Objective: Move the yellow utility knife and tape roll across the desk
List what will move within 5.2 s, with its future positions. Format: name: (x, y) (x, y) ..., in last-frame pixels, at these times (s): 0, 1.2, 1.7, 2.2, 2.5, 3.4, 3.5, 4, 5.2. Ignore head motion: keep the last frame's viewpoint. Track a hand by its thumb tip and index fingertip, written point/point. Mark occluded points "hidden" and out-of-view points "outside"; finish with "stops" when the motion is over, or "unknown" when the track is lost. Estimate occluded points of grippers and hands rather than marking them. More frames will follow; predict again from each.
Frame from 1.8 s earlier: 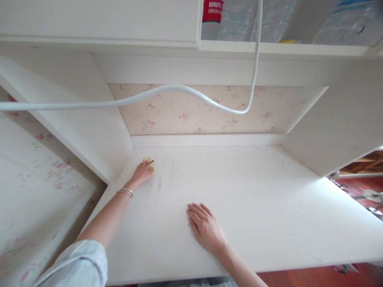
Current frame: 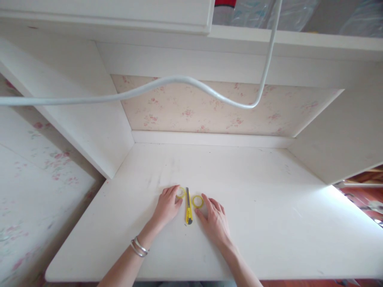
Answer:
yellow utility knife: (189, 206) (189, 206) (189, 206) (189, 206) (189, 204) (240, 203) (242, 202) (243, 205) (243, 206)
yellow tape roll: (180, 191) (198, 201) (197, 201) (237, 198) (253, 200) stops
yellow tape roll: (198, 201) (198, 204) (197, 204) (237, 200) (252, 203) stops
left hand: (180, 199)/(182, 187) (198, 210)/(196, 191) (182, 212)/(184, 206) (183, 212)/(184, 208) (191, 211)/(186, 216) (247, 212)/(238, 210) (253, 213)/(242, 210) (209, 206)/(205, 214) (197, 210)/(195, 217)
right hand: (200, 210)/(202, 195) (208, 213)/(206, 199) (197, 208)/(200, 193) (234, 201)/(243, 191) (248, 202)/(258, 195) (264, 216)/(266, 214) (264, 216)/(265, 214) (249, 217)/(249, 212) (198, 214)/(195, 215)

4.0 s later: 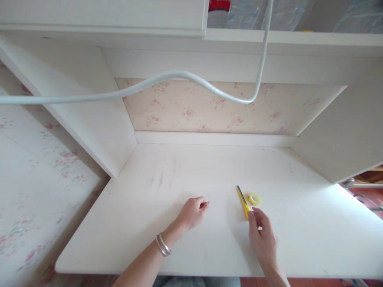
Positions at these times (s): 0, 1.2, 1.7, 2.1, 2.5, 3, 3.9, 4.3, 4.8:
left hand: (210, 203)/(206, 211) (198, 207)/(196, 214) stops
right hand: (249, 214)/(251, 210) (199, 211)/(196, 212) stops

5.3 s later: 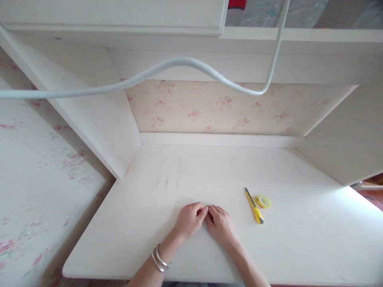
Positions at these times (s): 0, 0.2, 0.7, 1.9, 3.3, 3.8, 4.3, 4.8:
yellow utility knife: (254, 206) (254, 206) (254, 206) (254, 206) (209, 199) (188, 190) (173, 183) (160, 178)
yellow tape roll: (263, 200) (263, 200) (263, 200) (263, 200) (217, 201) (200, 208) (177, 199) (159, 192)
yellow tape roll: (262, 203) (262, 203) (262, 203) (262, 203) (217, 204) (200, 210) (177, 202) (160, 195)
left hand: (206, 208)/(204, 217) (206, 208)/(204, 217) (206, 209)/(204, 218) (206, 209)/(204, 218) (207, 214)/(208, 203) (202, 215)/(203, 201) (178, 206)/(182, 195) (161, 198)/(164, 186)
right hand: (207, 213)/(206, 216) (207, 213)/(206, 216) (207, 213)/(206, 216) (207, 213)/(205, 216) (219, 209)/(217, 195) (210, 217)/(205, 198) (210, 212)/(207, 201) (209, 210)/(206, 202)

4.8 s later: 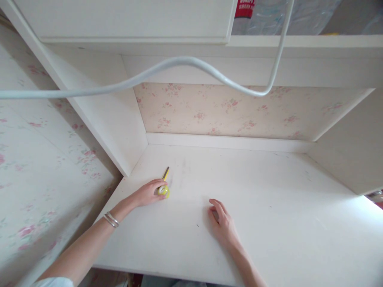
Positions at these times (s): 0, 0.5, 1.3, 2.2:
yellow tape roll: (163, 190) (161, 168) (164, 168) (166, 168)
left hand: (165, 196)/(168, 185) (165, 170)/(165, 168) (162, 191)/(167, 174) (166, 184)/(169, 169)

